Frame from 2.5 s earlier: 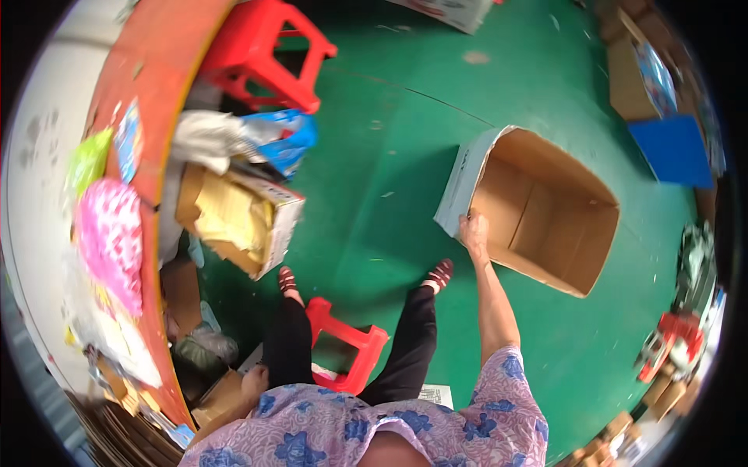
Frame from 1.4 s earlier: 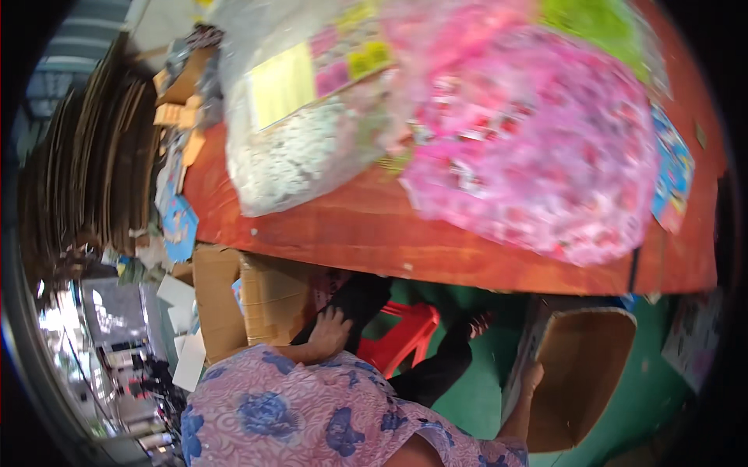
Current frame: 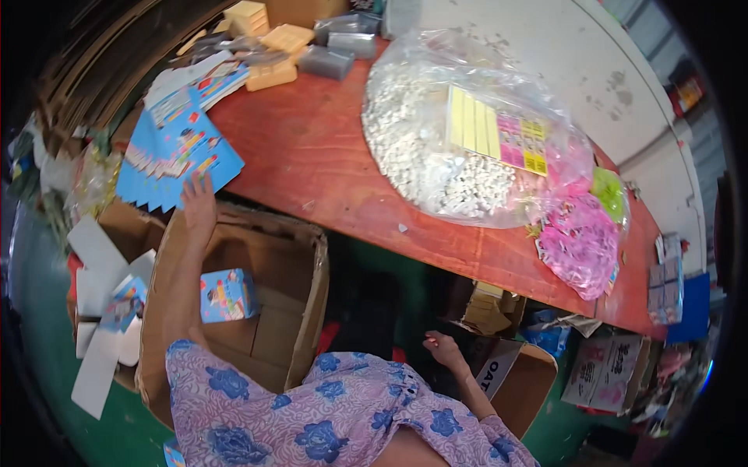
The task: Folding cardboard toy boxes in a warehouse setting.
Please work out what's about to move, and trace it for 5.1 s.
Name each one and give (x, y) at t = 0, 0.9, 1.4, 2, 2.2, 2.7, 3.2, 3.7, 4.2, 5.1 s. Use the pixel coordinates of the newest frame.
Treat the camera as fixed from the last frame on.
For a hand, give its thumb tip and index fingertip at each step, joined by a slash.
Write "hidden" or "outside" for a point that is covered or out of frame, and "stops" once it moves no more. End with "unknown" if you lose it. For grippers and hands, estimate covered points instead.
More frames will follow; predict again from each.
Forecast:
blue printed toy box blank: (193, 134) (187, 142) (187, 143) (190, 161) (207, 160) (219, 165) (236, 163) (248, 189) (235, 180) (278, 224)
left hand: (203, 200)/(202, 174) (247, 170)/(243, 169) (224, 193)/(216, 183) (254, 210)/(252, 211) (290, 204)/(287, 207) (310, 209)/(306, 211) (273, 205)/(257, 197) (239, 183)/(235, 192) (276, 191)/(268, 190) (286, 234)/(286, 228)
right hand: (429, 343)/(432, 334) (383, 329)/(378, 317) (356, 313)/(349, 301) (356, 324)/(351, 313) (330, 265)/(325, 258) (316, 171)/(324, 174) (340, 167)/(349, 169) (358, 232)/(355, 220) (337, 339)/(328, 322) (355, 304)/(354, 273)

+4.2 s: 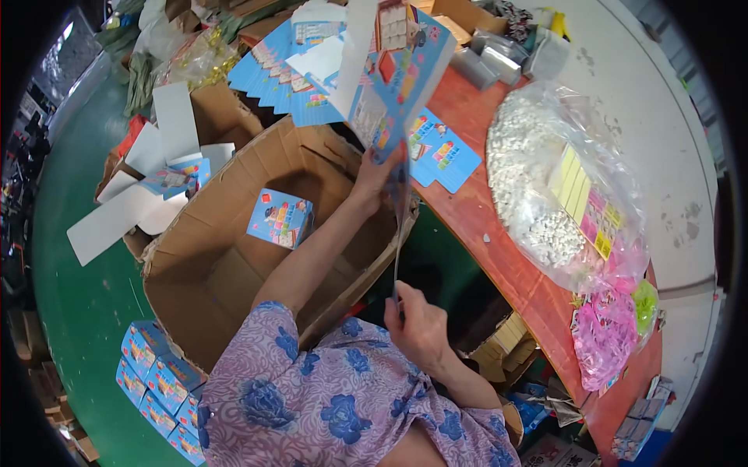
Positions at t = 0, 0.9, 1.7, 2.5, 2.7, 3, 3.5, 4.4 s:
blue printed toy box blank: (392, 117) (401, 168) (500, 277) (534, 372) (535, 367) (535, 369) (499, 341) (466, 366)
left hand: (401, 150)/(384, 147) (400, 189)/(397, 186) (471, 243)/(476, 265) (524, 389)/(537, 382) (533, 366)/(542, 361) (521, 343)/(528, 341) (462, 358)/(476, 352) (440, 370)/(443, 360)
right hand: (395, 305)/(401, 285) (437, 279)/(454, 251) (568, 318)/(576, 313) (533, 422)/(551, 413) (497, 464)/(541, 426) (551, 435)/(556, 414) (468, 430)/(474, 421) (479, 405)/(488, 388)

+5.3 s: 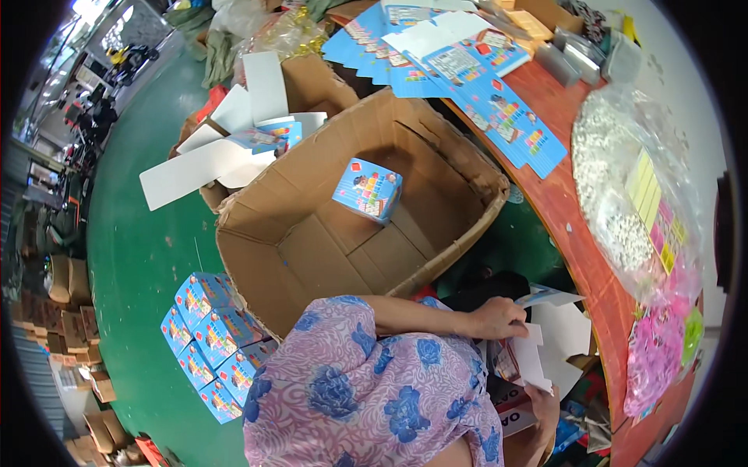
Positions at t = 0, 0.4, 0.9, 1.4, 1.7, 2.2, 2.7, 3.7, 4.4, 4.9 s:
blue printed toy box blank: (540, 344) (544, 347) (531, 334) (528, 331) (525, 327) (517, 315) (521, 313) (501, 325) (502, 322) (503, 316)
left hand: (522, 339)/(518, 329) (538, 327)/(527, 322) (515, 311)/(505, 306) (517, 306)/(506, 301) (508, 301)/(497, 296) (506, 295)/(493, 285) (517, 284)/(512, 257) (480, 304)/(474, 295) (484, 309)/(478, 297) (482, 309)/(492, 278)
right hand: (531, 386)/(533, 384) (537, 389)/(542, 381) (527, 369)/(527, 368) (528, 366)/(545, 365) (520, 365)/(536, 376) (515, 351)/(534, 341) (522, 347)/(537, 338) (519, 353)/(536, 340) (520, 358)/(535, 346) (517, 348)/(540, 338)

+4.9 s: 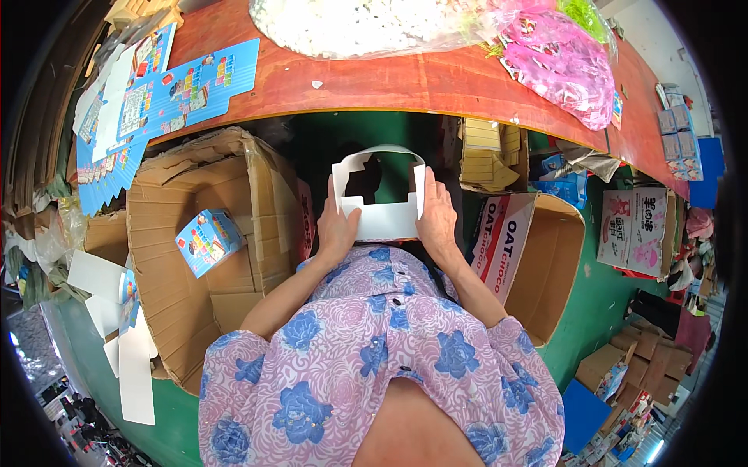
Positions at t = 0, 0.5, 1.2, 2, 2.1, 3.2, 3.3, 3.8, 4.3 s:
blue printed toy box blank: (380, 198) (383, 192) (396, 183) (401, 181) (402, 181) (401, 187) stops
left hand: (359, 214)/(337, 185) (379, 210)/(380, 181) (379, 196)/(373, 166) (392, 181)/(358, 138) (393, 180)/(359, 138) (393, 184)/(363, 144) (393, 187)/(362, 145) (385, 203)/(373, 152) (390, 189)/(370, 158)
right hand: (424, 203)/(432, 174) (410, 217)/(418, 165) (419, 197)/(433, 154) (420, 188)/(440, 150) (420, 187)/(441, 150) (421, 201)/(424, 176) (416, 202)/(419, 169) (419, 198)/(417, 150) (422, 193)/(416, 150)

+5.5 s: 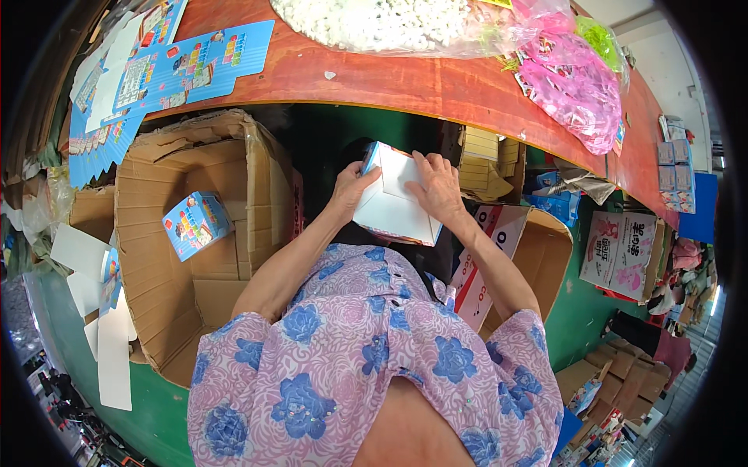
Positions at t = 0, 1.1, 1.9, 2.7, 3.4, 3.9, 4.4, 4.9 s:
blue printed toy box blank: (399, 195) (452, 227) hidden (83, 240) stops
blue printed toy box blank: (164, 71) (164, 71) (164, 71) (164, 71) (185, 79) (195, 89) (230, 80) (216, 180)
left hand: (382, 171)/(379, 170) (484, 223)/(487, 212) unknown
right hand: (413, 190)/(421, 155) (523, 166)/(526, 149) (474, 122)/(472, 118) (434, 172)/(431, 167) (335, 166)/(325, 155) (213, 123)/(194, 95) (216, 109)/(208, 92) (322, 251)/(271, 218)

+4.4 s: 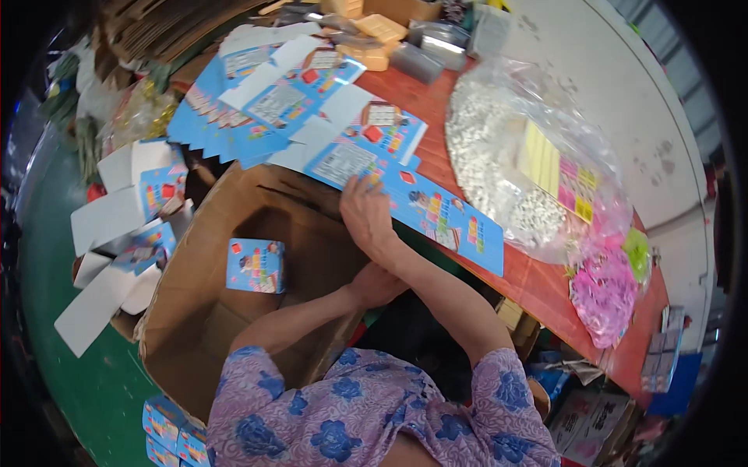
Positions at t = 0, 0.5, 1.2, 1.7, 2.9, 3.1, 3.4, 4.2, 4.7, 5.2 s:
blue printed toy box blank: (386, 181) (396, 295) (449, 332) (467, 361) (498, 382) (489, 368) (468, 346) (464, 342) (463, 337) (449, 328)
left hand: (413, 281)/(425, 266) (307, 243)/(344, 233) (450, 325)/(464, 315) (452, 363)/(476, 338) (453, 402)/(478, 385) (440, 387)/(456, 374) (423, 356)/(423, 349) (429, 342)/(427, 334) (426, 336)/(423, 330) (416, 331)/(407, 315)
right hand: (364, 198)/(367, 179) (439, 376)/(429, 345) (440, 389)/(447, 370) (458, 402)/(464, 374) (528, 398)/(537, 379) (524, 386)/(527, 370) (509, 360)/(505, 353) (478, 383)/(470, 372) (475, 363)/(478, 355) (463, 349)/(488, 343)

